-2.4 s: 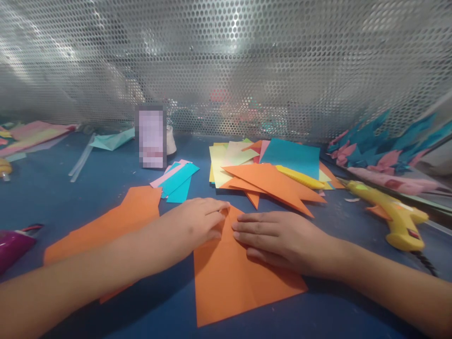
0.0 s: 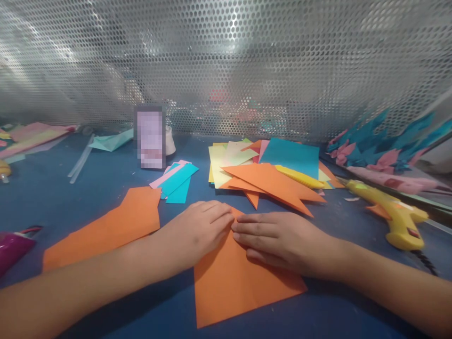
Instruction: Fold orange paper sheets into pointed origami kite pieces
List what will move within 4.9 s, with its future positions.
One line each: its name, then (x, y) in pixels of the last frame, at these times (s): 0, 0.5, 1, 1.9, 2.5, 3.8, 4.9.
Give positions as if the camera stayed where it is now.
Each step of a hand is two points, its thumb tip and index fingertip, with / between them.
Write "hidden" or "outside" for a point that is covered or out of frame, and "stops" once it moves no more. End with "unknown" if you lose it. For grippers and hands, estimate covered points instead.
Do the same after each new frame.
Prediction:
orange paper sheet: (240, 264) (241, 264) (240, 264) (238, 273) (238, 268) (238, 271) (239, 272)
left hand: (226, 227)/(235, 222) (227, 228)/(235, 226) (225, 227)/(231, 229) (232, 239)/(237, 238) (235, 250)/(229, 251) (232, 252)/(239, 229) (232, 253)/(236, 232)
right hand: (246, 253)/(232, 241) (248, 248)/(247, 242) (253, 238)/(251, 220) (260, 213)/(251, 197) (260, 226)/(248, 229) (263, 225)/(253, 237) (263, 227)/(255, 239)

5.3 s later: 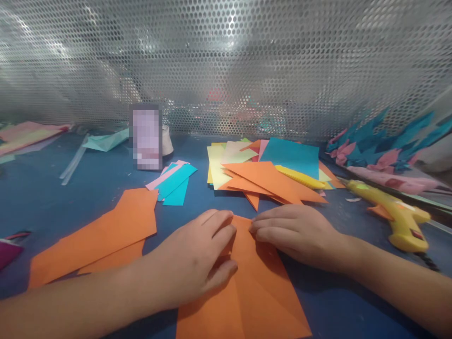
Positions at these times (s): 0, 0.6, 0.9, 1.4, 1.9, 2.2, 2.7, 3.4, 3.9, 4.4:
left hand: (232, 257)/(235, 239) (231, 259)/(237, 236) (234, 261)/(237, 232) (232, 260)/(238, 230) (230, 257)/(242, 232) (231, 257)/(239, 234) (233, 258)/(243, 236) (234, 260)/(239, 231) (230, 258)/(235, 232) (223, 251)/(233, 234)
right hand: (265, 231)/(257, 241) (265, 229)/(258, 242) (264, 230)/(257, 242) (259, 234)/(250, 238) (253, 227)/(239, 228) (252, 228)/(250, 238) (269, 228)/(267, 237) (255, 229)/(250, 215) (253, 237)/(246, 232) (255, 238)/(247, 248)

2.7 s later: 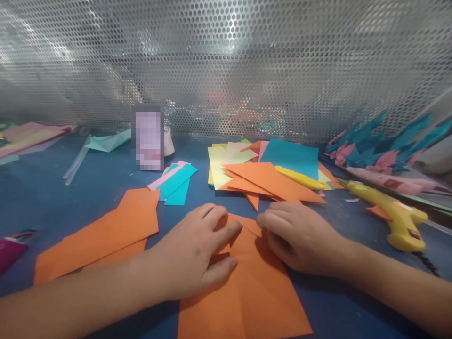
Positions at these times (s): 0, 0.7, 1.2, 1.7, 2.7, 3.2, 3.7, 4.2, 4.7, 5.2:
left hand: (234, 256)/(243, 235) (235, 258)/(239, 230) (231, 256)/(236, 231) (224, 249)/(234, 233) (213, 217)/(214, 208) (213, 220)/(215, 226) (214, 227)/(222, 233) (213, 227)/(218, 235) (212, 227)/(214, 237) (211, 229)/(214, 239)
right hand: (269, 226)/(267, 236) (255, 228)/(250, 215) (253, 236)/(246, 231) (255, 237)/(247, 246) (261, 250)/(252, 252) (261, 249)/(252, 252) (258, 245)/(250, 252) stops

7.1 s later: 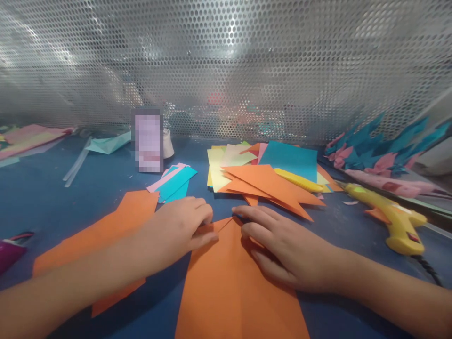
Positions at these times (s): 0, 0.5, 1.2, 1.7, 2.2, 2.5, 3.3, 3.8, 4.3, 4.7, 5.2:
orange paper sheet: (239, 282) (239, 283) (240, 284) (240, 283) (246, 271) (241, 219) (253, 226) (236, 216) (224, 241) (224, 241) (223, 244)
left hand: (213, 232)/(202, 231) (216, 235)/(222, 242) (219, 246)/(226, 246) (210, 251)/(230, 248) (225, 250)/(228, 231) (218, 209)/(216, 192) (230, 250)/(229, 250) (239, 259)/(240, 246) (231, 311)/outside (237, 314)/(248, 322) (223, 302)/(248, 317)
right hand: (257, 248)/(248, 248) (258, 247)/(248, 248) (259, 248)/(247, 243) (260, 247)/(250, 238) (257, 227)/(256, 205) (268, 200)/(275, 176) (267, 200)/(266, 192) (260, 253)/(240, 243) (269, 277)/(240, 269) (260, 283)/(242, 275) (264, 244)/(250, 246)

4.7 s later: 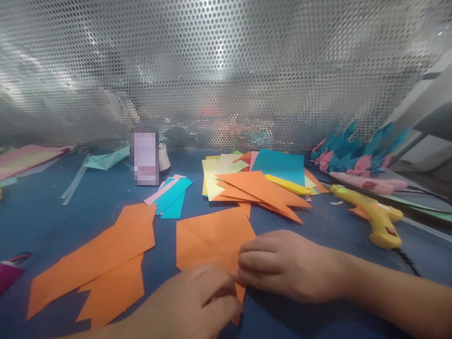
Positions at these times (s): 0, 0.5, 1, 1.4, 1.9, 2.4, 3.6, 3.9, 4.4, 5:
orange paper sheet: (218, 247) (217, 251) (214, 250) (216, 249) (219, 248) (221, 249) (218, 264) stops
left hand: (231, 315)/(242, 324) (218, 305)/(242, 319) (218, 299)/(236, 323) (222, 292)/(243, 293) (217, 294)/(237, 299) (216, 293)/(235, 283) (214, 297)/(218, 231) (216, 299)/(219, 233) stops
right hand: (251, 283)/(236, 279) (254, 247)/(243, 250) (262, 273)/(252, 270) (264, 238)/(264, 248) (244, 231)/(233, 210) (244, 219)/(240, 202) (243, 257)/(225, 255) (242, 258)/(223, 258) (245, 259)/(223, 259) (245, 263)/(225, 262)

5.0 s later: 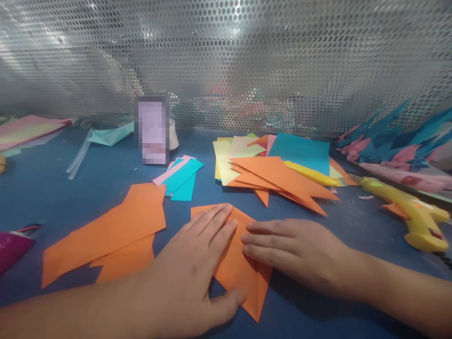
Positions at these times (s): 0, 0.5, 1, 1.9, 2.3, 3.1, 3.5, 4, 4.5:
left hand: (239, 291)/(237, 223) (239, 294)/(236, 225) (241, 296)/(236, 224) (246, 310)/(236, 214) (245, 312)/(238, 225) (245, 312)/(241, 227) (245, 312)/(242, 226) (245, 310)/(240, 225) (241, 295)/(235, 215)
right hand: (272, 257)/(244, 251) (272, 258)/(244, 252) (274, 259)/(246, 254) (274, 259)/(247, 256) (273, 259)/(248, 256) (265, 226)/(256, 230) (284, 238)/(277, 246) (282, 221)/(277, 234) (263, 247)/(253, 247)

